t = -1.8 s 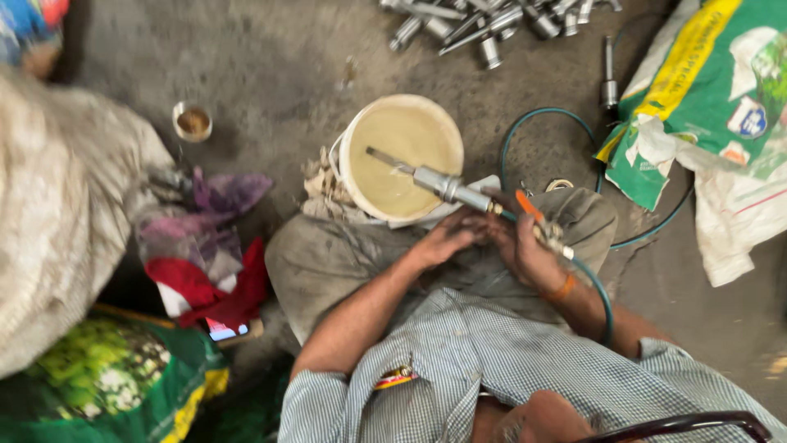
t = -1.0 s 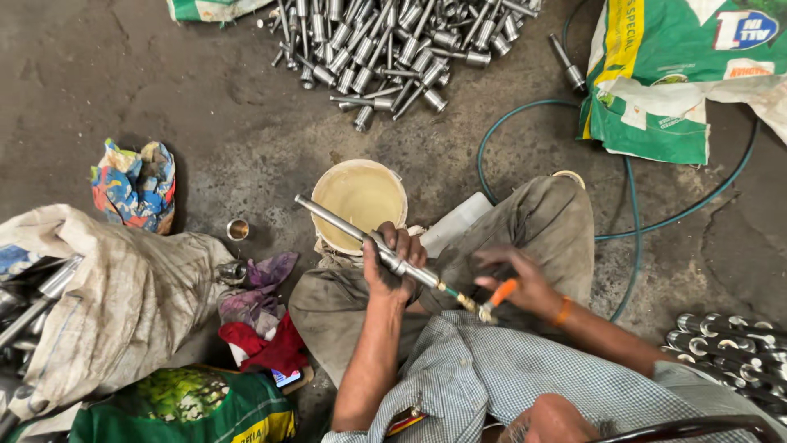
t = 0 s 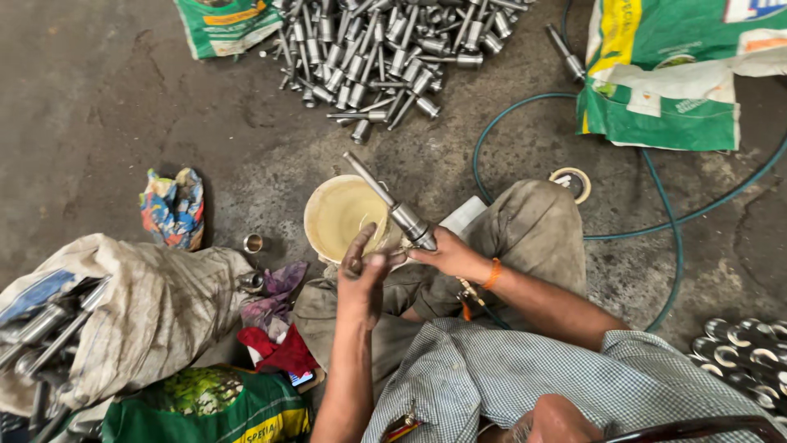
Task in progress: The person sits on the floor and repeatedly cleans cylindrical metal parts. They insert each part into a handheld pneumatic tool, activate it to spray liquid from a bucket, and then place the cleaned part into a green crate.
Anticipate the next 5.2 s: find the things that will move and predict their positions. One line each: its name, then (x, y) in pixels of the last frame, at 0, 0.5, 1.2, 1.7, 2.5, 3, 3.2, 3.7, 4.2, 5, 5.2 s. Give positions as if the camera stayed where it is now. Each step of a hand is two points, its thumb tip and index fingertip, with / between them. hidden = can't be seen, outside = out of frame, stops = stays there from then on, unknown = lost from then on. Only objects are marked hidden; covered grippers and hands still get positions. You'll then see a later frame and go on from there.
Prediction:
pneumatic tool with orange valve and teal hose: (430, 244) (431, 236) (431, 262) (449, 244) (441, 243) (484, 218) (503, 215) (505, 232) (489, 208) (412, 268) (380, 300)
steel cylindrical part with stem: (396, 209) (402, 198) (384, 240) (400, 187) hidden hidden hidden hidden hidden hidden hidden
steel cylindrical part with stem: hidden hidden hidden hidden hidden hidden hidden hidden outside outside (316, 322)
left hand: (387, 257)/(372, 231) (382, 240)/(363, 214) (344, 219)/(340, 211) (379, 163)/(377, 160) (307, 48)/(302, 34) (282, 417)/(272, 401) outside outside outside (261, 425)/(252, 422) (311, 314)/(327, 305)
right hand: (408, 257)/(408, 240) (418, 251)/(419, 237) (418, 284)/(424, 272) (445, 273)/(440, 255) (443, 268)/(434, 249) (478, 239)/(488, 236) (485, 203)/(501, 212) (472, 198)/(487, 210) (474, 198)/(490, 205) (404, 287)/(405, 269) (388, 315)/(381, 283)

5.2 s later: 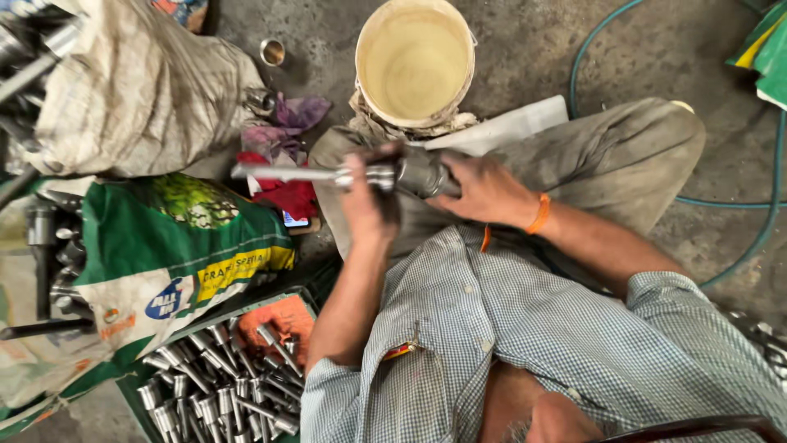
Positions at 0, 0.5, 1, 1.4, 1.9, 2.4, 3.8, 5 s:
pneumatic tool with orange valve and teal hose: (433, 177) (473, 195) (481, 178) (477, 167) (497, 129) (542, 110) (487, 136) (474, 124)
steel cylindrical part with stem: (357, 176) (425, 158) (441, 143) (432, 139) (475, 78) (554, 40) (455, 91) (437, 83)
left hand: (354, 165)/(372, 161) (452, 171)/(436, 101) (372, 88)/(364, 46) (381, 100)/(364, 63) (459, 138)/(434, 96) (520, 165)/(502, 153) (472, 111)/(509, 113) (444, 90)/(501, 99)
right hand: (436, 196)/(440, 158) (470, 223)/(454, 211) (466, 200)/(454, 168) (461, 189)/(450, 153) (479, 151)/(483, 140) (518, 117)/(524, 111) (501, 189)/(499, 135) (488, 176)/(483, 121)

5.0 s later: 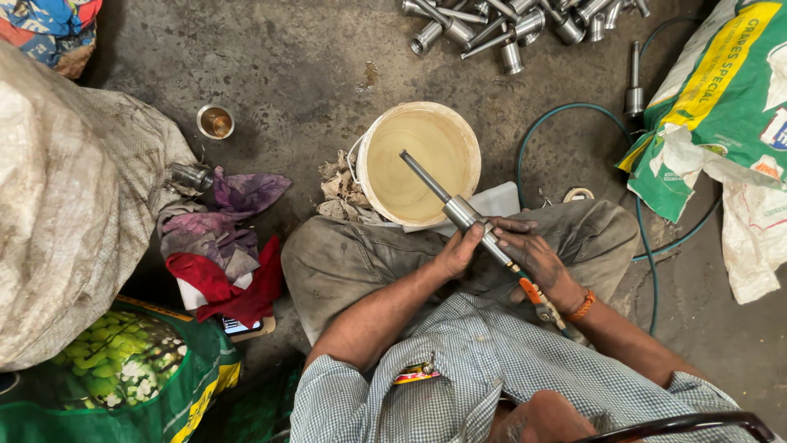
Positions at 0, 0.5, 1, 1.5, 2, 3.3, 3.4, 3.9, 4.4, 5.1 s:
pneumatic tool with orange valve and teal hose: (497, 250) (506, 233) (513, 216) (507, 200) (496, 190) (481, 180) (480, 179) (481, 178) (499, 236) (551, 302)
steel cylindrical part with stem: (451, 204) (453, 194) (456, 185) (446, 177) (435, 174) (428, 168) (427, 168) (427, 166) (461, 184) (598, 288)
left hand: (478, 224)/(520, 229) (477, 219)/(519, 212) (480, 213)/(508, 198) (482, 213)/(503, 191) (475, 209)/(501, 195) (472, 202)/(495, 187) (472, 202)/(495, 183) (469, 200)/(494, 186) (463, 179)/(494, 197) (609, 343)/(605, 307)
right hand: (508, 297)/(500, 245) (536, 271)/(517, 229) (567, 238)/(520, 205) (568, 206)/(511, 193) (558, 190)/(498, 190) (536, 174)/(490, 175) (533, 174)/(489, 175) (537, 178)/(493, 177) (509, 280)/(526, 245) (563, 310)/(522, 315)

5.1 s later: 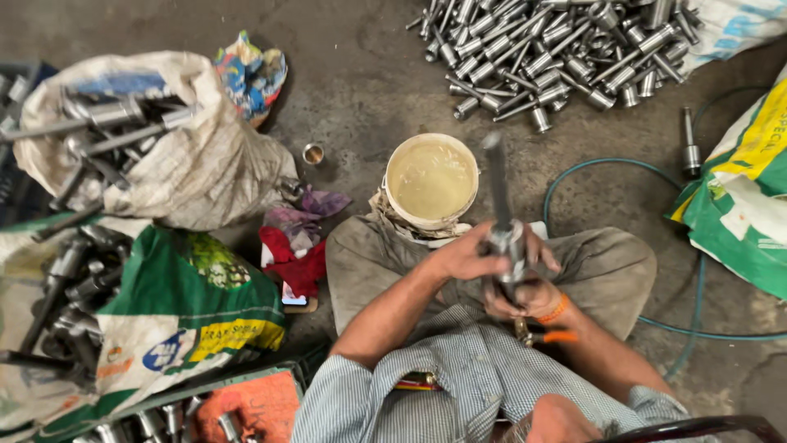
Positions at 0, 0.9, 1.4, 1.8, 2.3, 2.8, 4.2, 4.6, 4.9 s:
pneumatic tool with orange valve and teal hose: (514, 285) (474, 263) (506, 270) (506, 255) (490, 253) (484, 257) (539, 241) (510, 253) (479, 286)
steel cylindrical part with stem: (504, 228) (451, 223) (489, 227) (513, 177) (580, 63) hidden hidden hidden hidden
steel cylindrical part with stem: hidden hidden hidden hidden hidden hidden hidden (190, 422) (344, 324)
left hand: (505, 269)/(528, 259) (479, 243)/(482, 190) (473, 203)/(477, 182) (515, 146)/(509, 133) (592, 63)/(602, 50) (439, 130)/(440, 118) outside outside (295, 345)/(287, 330)
right hand: (521, 290)/(490, 298) (460, 277)/(462, 252) (488, 285)/(488, 252) (491, 278)/(494, 250) (486, 277)/(487, 259) (478, 279)/(486, 255) (526, 257)/(540, 272) (500, 270)/(497, 264) (468, 305)/(466, 292)

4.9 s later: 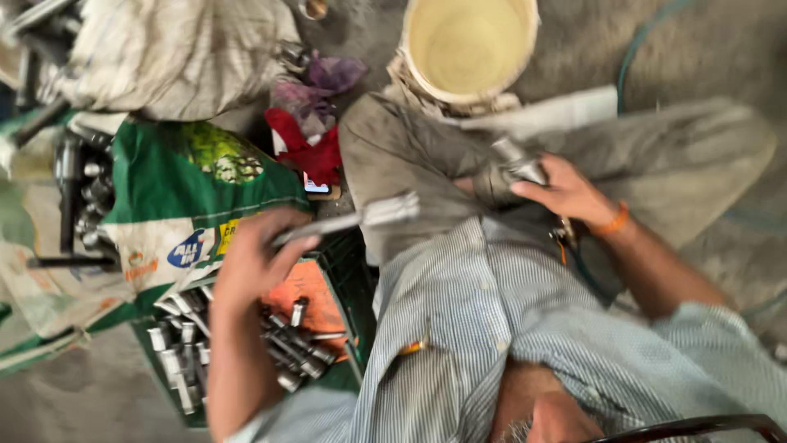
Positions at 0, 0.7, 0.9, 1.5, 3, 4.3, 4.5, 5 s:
pneumatic tool with orange valve and teal hose: (526, 167) (512, 212) (515, 210) (513, 209) (610, 143) (533, 159) (522, 147) (516, 132)
steel cylindrical part with stem: (366, 217) (471, 187) (468, 185) (461, 181) (624, 78) (511, 92) (500, 85) (488, 79)
left hand: (315, 240)/(305, 224) (418, 176)/(426, 167) (405, 157)/(395, 147) (403, 146)/(390, 154) (597, 183)/(580, 94) (531, 128)/(542, 136) (518, 119)/(541, 118) (505, 98)/(545, 102)
right hand: (510, 190)/(509, 174) (503, 231)/(498, 229) (507, 232)/(498, 217) (503, 229)/(493, 215) (591, 165)/(588, 164) (551, 174)/(559, 150) (525, 199)/(531, 153) (533, 175)/(524, 137)

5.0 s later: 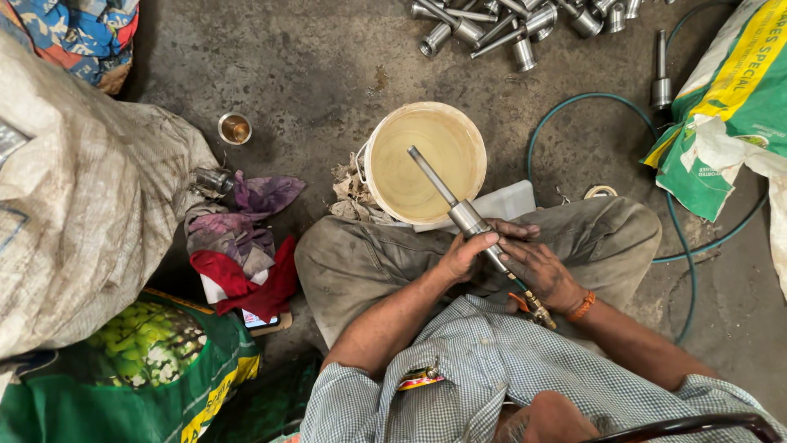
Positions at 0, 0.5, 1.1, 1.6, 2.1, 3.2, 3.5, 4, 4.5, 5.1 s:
pneumatic tool with orange valve and teal hose: (497, 256) (496, 252) (503, 245) (514, 222) (518, 203) (481, 180) (477, 177) (478, 176) (475, 174) (484, 173)
steel cylindrical part with stem: (457, 209) (455, 206) (456, 202) (460, 189) (463, 177) (428, 165) (426, 167) (427, 164) (426, 162) (430, 156)
left hand: (492, 237)/(522, 233) (488, 232)/(520, 232) (481, 226)/(520, 221) (482, 218)/(515, 206) (488, 222)/(512, 198) (457, 207)/(485, 179) (455, 206)/(485, 179) (457, 205)/(483, 178) (455, 204)/(480, 176) (464, 208)/(480, 175)
right hand: (512, 285)/(501, 256) (512, 287)/(500, 255) (521, 299)/(511, 241) (566, 257)/(528, 218) (588, 219)/(514, 218) (544, 178)/(496, 182) (537, 178)/(497, 179) (532, 177)/(497, 176) (529, 173)/(495, 175) (554, 177)/(500, 179)

